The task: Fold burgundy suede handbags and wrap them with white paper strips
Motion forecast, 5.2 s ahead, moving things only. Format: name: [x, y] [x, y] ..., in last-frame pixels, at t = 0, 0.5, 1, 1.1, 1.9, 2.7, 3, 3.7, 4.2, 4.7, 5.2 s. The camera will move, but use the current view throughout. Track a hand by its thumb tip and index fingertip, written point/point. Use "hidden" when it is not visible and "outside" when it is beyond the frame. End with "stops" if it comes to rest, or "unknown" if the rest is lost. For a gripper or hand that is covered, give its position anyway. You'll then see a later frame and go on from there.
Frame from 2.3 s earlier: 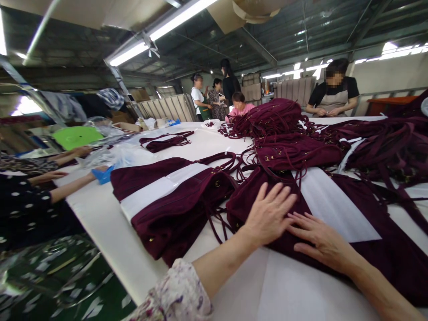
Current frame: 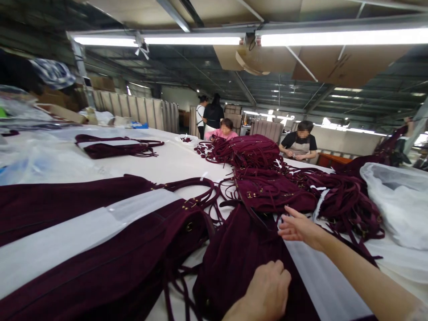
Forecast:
burgundy suede handbag: [281, 272] [280, 268] [279, 264] [288, 267] [294, 274] [291, 275] [294, 281] [292, 278] [305, 290] [303, 292] [304, 295]
white paper strip: [321, 276] [321, 276] [321, 276] [321, 276] [321, 276] [285, 248] [285, 258] [278, 265] [288, 267] [291, 277] [291, 281]
right hand: [280, 216]/[284, 209] [247, 183]/[249, 182] [263, 200]/[258, 191] [300, 213]/[286, 198] [335, 254]/[311, 231] [305, 287]/[293, 263] [303, 301]/[291, 270] [309, 302]/[287, 272] [318, 306]/[292, 280] outside/[299, 319] outside

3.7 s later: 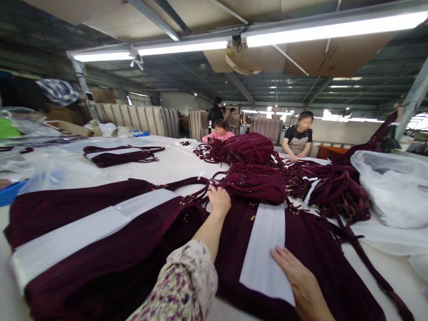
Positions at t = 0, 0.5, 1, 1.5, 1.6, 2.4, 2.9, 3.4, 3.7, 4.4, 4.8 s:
burgundy suede handbag: [274, 257] [283, 265] [281, 266] [281, 268] [281, 265] [278, 270] [278, 270] [280, 277] [284, 282] [287, 287] [289, 284]
white paper strip: [267, 250] [274, 249] [277, 257] [276, 260] [275, 259] [272, 263] [271, 263] [275, 273] [276, 279] [281, 277] [279, 274]
left hand: [254, 202]/[252, 193] [262, 299]/[266, 289] [258, 309]/[267, 301] [262, 315]/[273, 304] [261, 315]/[273, 304] [259, 316]/[268, 304] [259, 316]/[268, 307] unknown
right hand: [291, 277]/[272, 253] [297, 279]/[275, 259] [299, 304]/[278, 288] outside outside outside outside outside outside outside/[313, 287] [296, 313]/[290, 288]

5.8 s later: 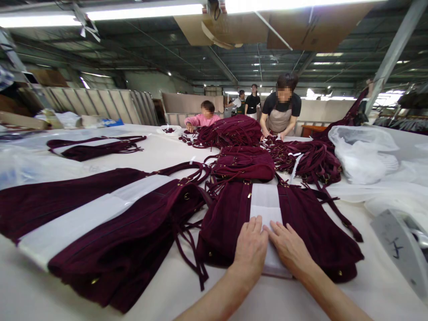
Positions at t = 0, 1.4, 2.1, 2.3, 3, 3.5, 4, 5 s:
burgundy suede handbag: [273, 227] [259, 214] [266, 221] [265, 224] [265, 226] [267, 227] [264, 226] [259, 216]
piece of clear tape: hidden outside [357, 250] [283, 208] [274, 205] [274, 201] [277, 199] [279, 196]
left hand: [263, 239]/[266, 234] [273, 225]/[273, 217] [278, 225]/[277, 222] [279, 227]/[278, 224] [279, 227]/[279, 217] [279, 227]/[279, 219] [279, 227]/[278, 219] [272, 215]/[272, 205]
right hand: [281, 238]/[266, 228] outside [362, 258]/[366, 270] [287, 206]/[288, 211] [274, 202]/[277, 206] [275, 201]/[277, 203] [279, 190]/[281, 192] outside

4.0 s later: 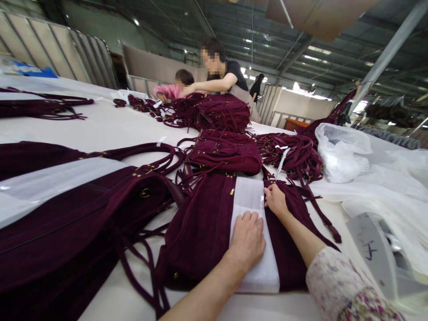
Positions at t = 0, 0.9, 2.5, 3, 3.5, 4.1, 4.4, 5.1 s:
burgundy suede handbag: [246, 234] [241, 220] [252, 237] [253, 240] [253, 240] [251, 239] [253, 238] [254, 235]
white paper strip: [251, 221] [254, 221] [255, 237] [257, 239] [257, 239] [256, 240] [255, 238] [253, 233]
left hand: [264, 235]/[263, 224] [256, 220]/[257, 207] [249, 240]/[250, 236] [251, 246]/[250, 236] [250, 245]/[251, 237] [249, 246]/[251, 238] [249, 247]/[249, 240] [247, 249]/[246, 237]
right hand: [265, 189]/[266, 191] [411, 223]/[409, 229] [244, 205]/[245, 203] [241, 203]/[240, 203] [238, 200]/[238, 203] [238, 200]/[242, 201] [238, 191]/[241, 190] [246, 201]/[241, 196]

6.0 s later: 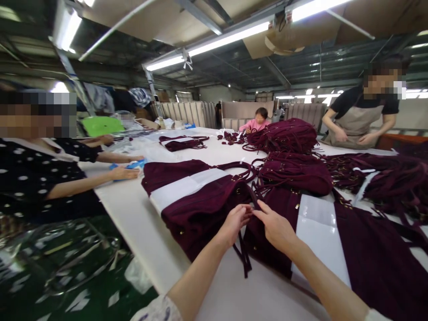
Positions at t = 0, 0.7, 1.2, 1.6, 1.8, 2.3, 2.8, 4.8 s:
burgundy suede handbag: [324, 250] [324, 248] [326, 247] [326, 249] [329, 251] [327, 254] [330, 250] [321, 223]
white paper strip: [320, 243] [319, 244] [323, 244] [323, 245] [323, 245] [322, 251] [324, 250] [319, 211]
left hand: [247, 209]/[251, 209] [262, 230]/[267, 228] [266, 230]/[266, 223] unknown
right hand: [269, 223]/[255, 214] [265, 233]/[266, 227] [271, 237]/[279, 229] [279, 237]/[287, 230] [277, 238]/[282, 230] [272, 252]/[273, 224] [267, 255]/[254, 232] [365, 240]/[343, 233]

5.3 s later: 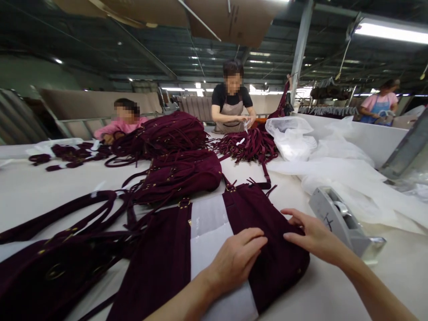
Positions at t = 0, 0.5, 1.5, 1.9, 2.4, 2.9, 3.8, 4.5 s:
left hand: [258, 251]/[269, 243] [265, 239]/[275, 237] [274, 254]/[282, 226] [273, 255]/[281, 227] [273, 260]/[280, 228] [273, 262]/[280, 229] [276, 262]/[286, 234] [275, 261]/[287, 234]
right hand: [286, 233]/[281, 217] [292, 229]/[283, 231] [273, 234]/[268, 232] [282, 243]/[270, 234] [273, 229]/[267, 240] [275, 234]/[270, 237] [289, 239]/[278, 233] [314, 251]/[307, 250]

